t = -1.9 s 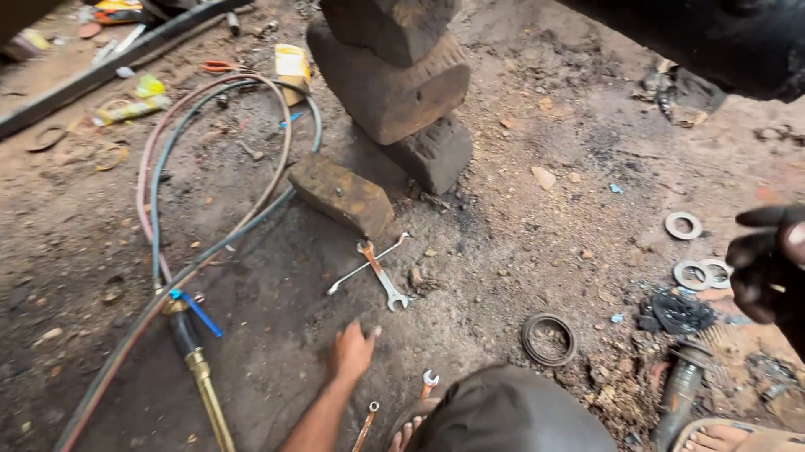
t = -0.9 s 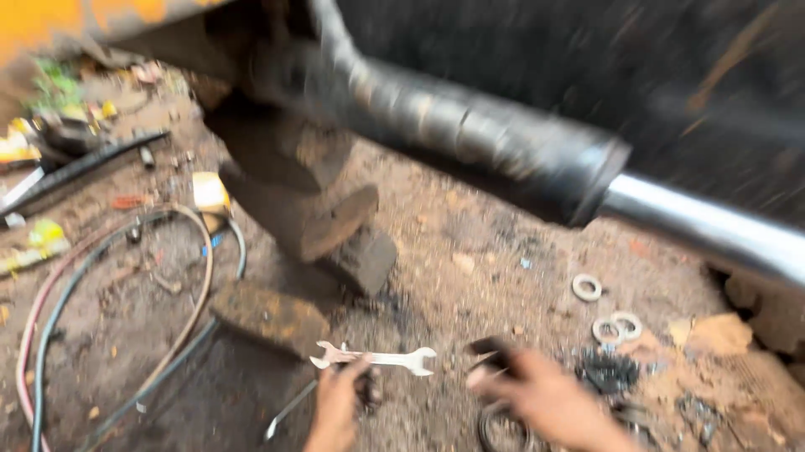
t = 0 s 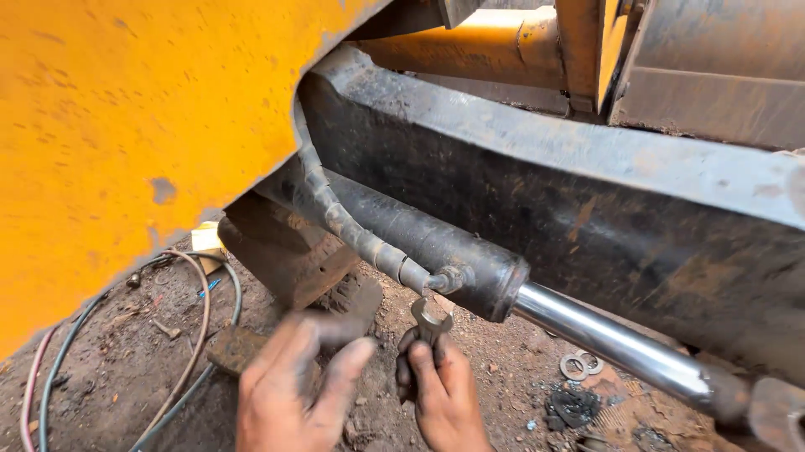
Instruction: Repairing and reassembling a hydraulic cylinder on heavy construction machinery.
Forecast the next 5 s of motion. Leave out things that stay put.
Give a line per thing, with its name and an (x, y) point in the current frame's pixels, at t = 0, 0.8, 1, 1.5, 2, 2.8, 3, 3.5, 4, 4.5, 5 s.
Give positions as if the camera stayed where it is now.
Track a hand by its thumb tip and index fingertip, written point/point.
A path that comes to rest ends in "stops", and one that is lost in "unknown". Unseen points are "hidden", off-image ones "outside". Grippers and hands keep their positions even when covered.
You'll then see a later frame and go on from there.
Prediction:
silver double open-ended wrench: (426, 349) (397, 345) (393, 351) (388, 351) (388, 384) (468, 359) (495, 350) (588, 321) (604, 302) (588, 316) (475, 376)
left hand: (367, 338)/(355, 325) (468, 334)/(421, 272) (474, 329)/(431, 270) (453, 325)/(443, 255) (493, 283)/(437, 280) (491, 293)/(463, 255) (505, 269)/(468, 261) (460, 232)/(421, 267) (448, 302)/(430, 257) (435, 286)/(428, 263) (423, 258)/(405, 242)
right hand: (413, 344)/(401, 351) (403, 319)/(388, 308) (404, 312)/(387, 307) (408, 310)/(386, 306) (431, 332)/(381, 350) (434, 305)/(381, 308) (501, 357)/(437, 351) (577, 289)/(535, 298) (632, 431)/(573, 376) (587, 383)/(557, 355) (469, 421)/(465, 376)

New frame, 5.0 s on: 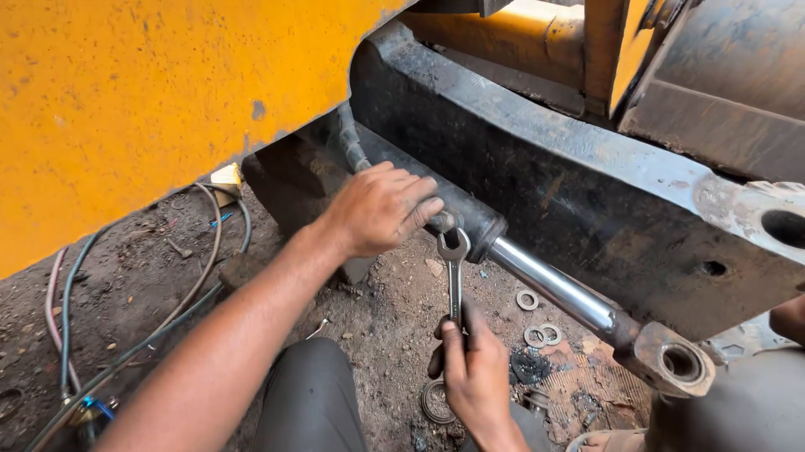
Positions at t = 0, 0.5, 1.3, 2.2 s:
silver double open-ended wrench: (455, 298) (466, 271) (515, 272) (532, 279)
left hand: (438, 205)/(426, 193) (430, 212)/(419, 201) (432, 224)/(424, 219) (457, 238)/(434, 191)
right hand: (444, 327)/(447, 300) (473, 309)/(472, 280) (518, 302)/(512, 293) (530, 303)/(527, 302)

